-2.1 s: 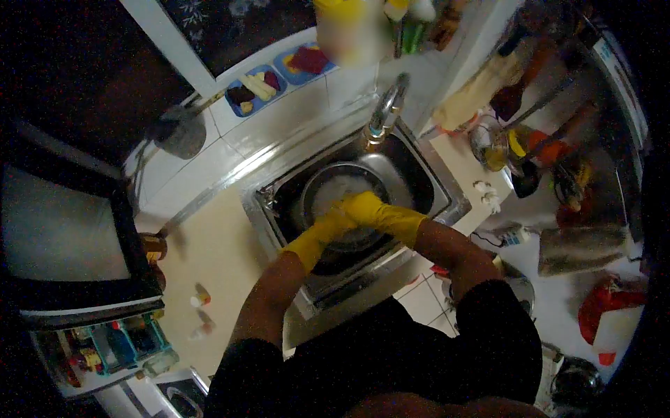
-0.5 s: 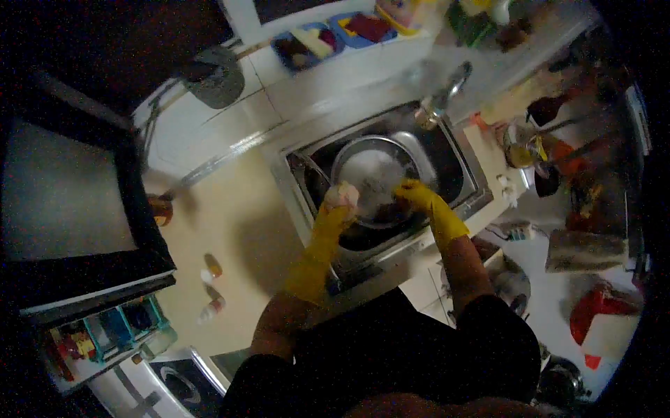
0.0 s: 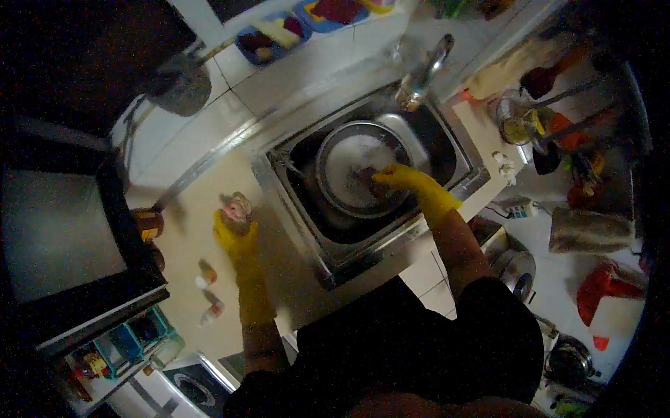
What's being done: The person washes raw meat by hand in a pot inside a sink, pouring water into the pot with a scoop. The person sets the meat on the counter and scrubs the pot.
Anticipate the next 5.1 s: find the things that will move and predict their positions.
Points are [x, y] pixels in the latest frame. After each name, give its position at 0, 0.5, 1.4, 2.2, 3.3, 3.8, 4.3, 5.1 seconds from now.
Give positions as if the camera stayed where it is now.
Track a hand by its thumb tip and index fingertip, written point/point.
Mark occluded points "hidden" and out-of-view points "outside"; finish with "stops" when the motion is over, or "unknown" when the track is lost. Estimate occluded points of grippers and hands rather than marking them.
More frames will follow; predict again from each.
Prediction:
mauve cloth: [370, 181] [358, 175] [369, 175] [351, 180] [361, 171] [371, 152] hidden hidden
left hand: [226, 226]/[222, 209] [347, 179]/[340, 169] [347, 152]/[366, 149] [342, 159]/[353, 154] [349, 161]/[356, 154] [362, 145]/[369, 141] [382, 170]/[378, 152] [362, 167]/[369, 161]
right hand: [376, 168]/[378, 171] [354, 160]/[352, 153] [361, 150]/[364, 152] [376, 150]/[374, 135] outside [373, 110]/[371, 92] [370, 162]/[372, 145] [366, 148]/[369, 140]

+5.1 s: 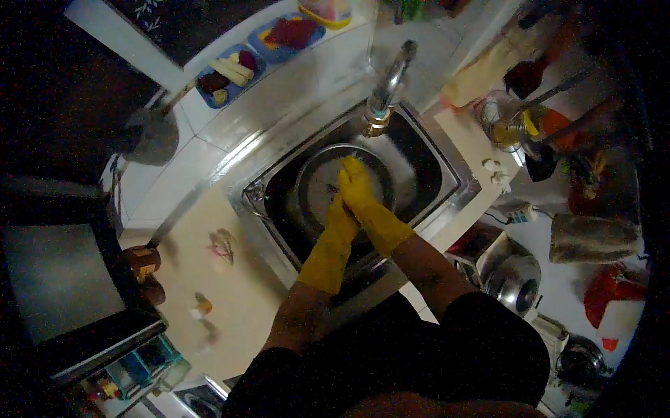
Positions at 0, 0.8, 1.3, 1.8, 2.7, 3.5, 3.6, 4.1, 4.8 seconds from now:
mauve cloth: hidden [351, 195] [352, 190] [347, 187] [340, 182] [336, 204] [334, 206] [348, 193] [341, 195]
left hand: [340, 194]/[348, 186] [345, 194]/[344, 189] [333, 200]/[330, 186] [336, 198]/[339, 195] [329, 196]/[336, 194] [320, 204]/[330, 201] [319, 200]/[329, 197] [326, 199]/[338, 197] [326, 201]/[339, 198]
right hand: [339, 176]/[344, 166] [350, 174]/[345, 173] [363, 168]/[360, 168] [328, 198]/[330, 197] [333, 186]/[337, 185] [340, 192]/[345, 186] [335, 205]/[339, 199] [345, 185]/[347, 182] [344, 185]/[347, 183]

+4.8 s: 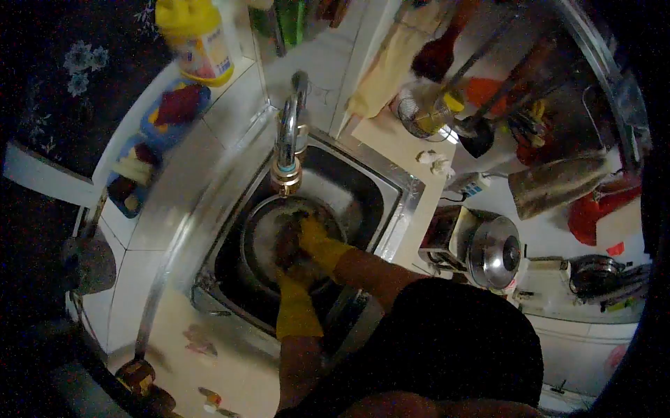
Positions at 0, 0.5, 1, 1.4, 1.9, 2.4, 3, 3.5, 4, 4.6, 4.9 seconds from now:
mauve cloth: [289, 247] [299, 260] [302, 250] [304, 241] [289, 223] [303, 249] [289, 255] hidden hidden [288, 254] [255, 324]
left hand: [277, 258]/[289, 250] [289, 261]/[300, 243] [271, 259]/[289, 249] [262, 259]/[278, 249] [260, 279]/[267, 271] [267, 268]/[277, 258] [296, 273]/[292, 263] [302, 260]/[299, 247] [306, 257]/[300, 254] [299, 274]/[281, 259] [253, 344]/[245, 333]
right hand: [288, 237]/[291, 232] [281, 236]/[281, 235] [278, 245]/[282, 226] [287, 253]/[280, 250] [258, 230]/[257, 236] [278, 247]/[283, 252] [286, 292]/[258, 278] [289, 250]/[293, 244] [305, 273]/[292, 264] [287, 268]/[280, 258] [295, 272]/[291, 264]

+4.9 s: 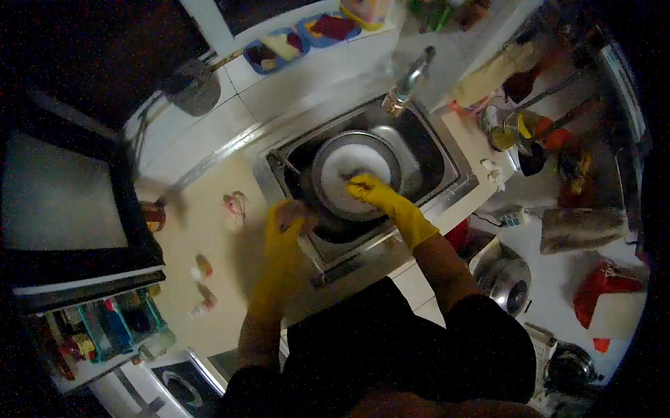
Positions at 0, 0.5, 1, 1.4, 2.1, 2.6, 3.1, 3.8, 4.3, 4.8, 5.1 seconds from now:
mauve cloth: [292, 218] [255, 232] stops
pink cloth with dark trim: hidden [362, 164] [359, 174] [374, 155] [366, 149] [360, 180] hidden hidden hidden [348, 184] [354, 180]
left hand: [297, 214]/[294, 203] [336, 219]/[321, 202] [354, 170]/[351, 162] [365, 168]/[359, 158] [347, 144]/[348, 141] [340, 187]/[333, 176] [342, 176]/[343, 179] [344, 173]/[347, 177] [341, 172]/[342, 178] [345, 158]/[350, 164] [348, 173]/[336, 176]
right hand: [353, 191]/[352, 184] [340, 181]/[341, 167] [360, 164]/[358, 163] [386, 144]/[374, 145] [383, 151]/[381, 149] [363, 167]/[366, 156] [332, 181]/[335, 172] [344, 176]/[346, 174] [336, 190]/[338, 185] [354, 168]/[355, 163] [353, 170]/[358, 165]

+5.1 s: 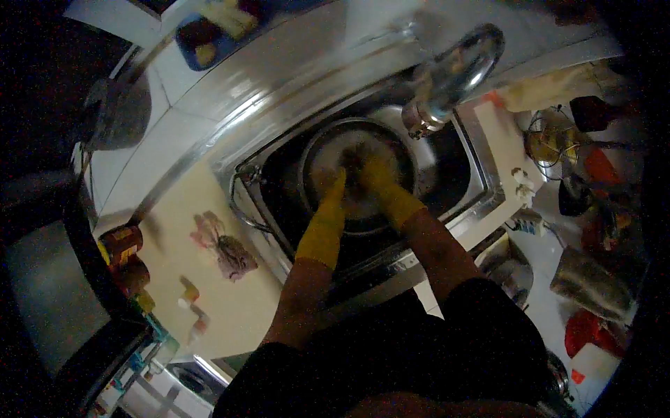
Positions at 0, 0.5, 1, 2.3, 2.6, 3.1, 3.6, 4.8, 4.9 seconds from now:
pink cloth with dark trim: [354, 178] [347, 171] hidden hidden [350, 182] hidden hidden [342, 181] [335, 182]
left hand: [346, 172]/[331, 170] [340, 174]/[350, 172] [335, 177]/[344, 174] [331, 178]/[339, 175] [334, 174]/[343, 171] [330, 175]/[339, 172] [328, 177]/[340, 174] [324, 172]/[336, 171] [323, 171]/[334, 171]
right hand: [353, 165]/[359, 155] [346, 168]/[352, 168] [341, 190]/[340, 183] [336, 199]/[336, 197] [354, 153]/[354, 148] [339, 181]/[340, 173] [336, 194]/[334, 185] [346, 161]/[349, 155] [334, 178]/[336, 170]

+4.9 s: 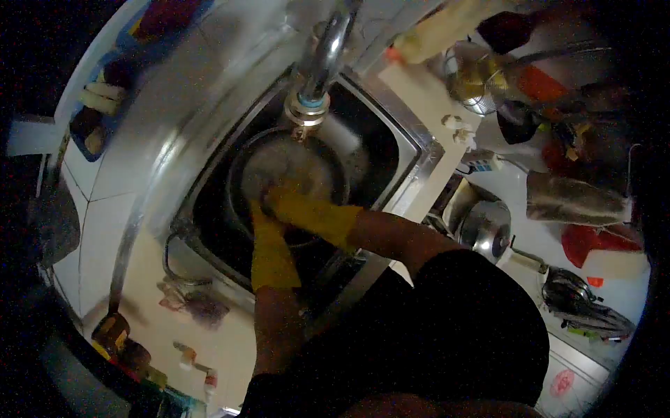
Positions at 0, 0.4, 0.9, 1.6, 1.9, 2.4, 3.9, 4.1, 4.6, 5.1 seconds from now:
pink cloth with dark trim: [268, 201] [284, 210] [287, 208] [277, 236] hidden hidden [264, 310] [261, 316] [259, 334] [255, 328]
round steel pot: [288, 186] [288, 186] [288, 186] [288, 186] [288, 186] [288, 186] [285, 186] [279, 197] [284, 215] [293, 203]
left hand: [253, 194]/[266, 189] [256, 197]/[268, 193] [271, 191]/[276, 188] [273, 234]/[270, 219] [272, 246]/[281, 236] [269, 204]/[263, 193] [268, 309]/[254, 306] [263, 319]/[246, 308] [263, 333]/[244, 330] [259, 326]/[255, 320]
right hand: [262, 199]/[263, 190] [265, 179]/[264, 172] [270, 190]/[266, 187] [282, 241]/[240, 238] [264, 233]/[232, 223] [264, 197]/[261, 187] [324, 172]/[332, 152] [312, 168]/[318, 152] [292, 181]/[285, 172] [281, 180]/[279, 171]

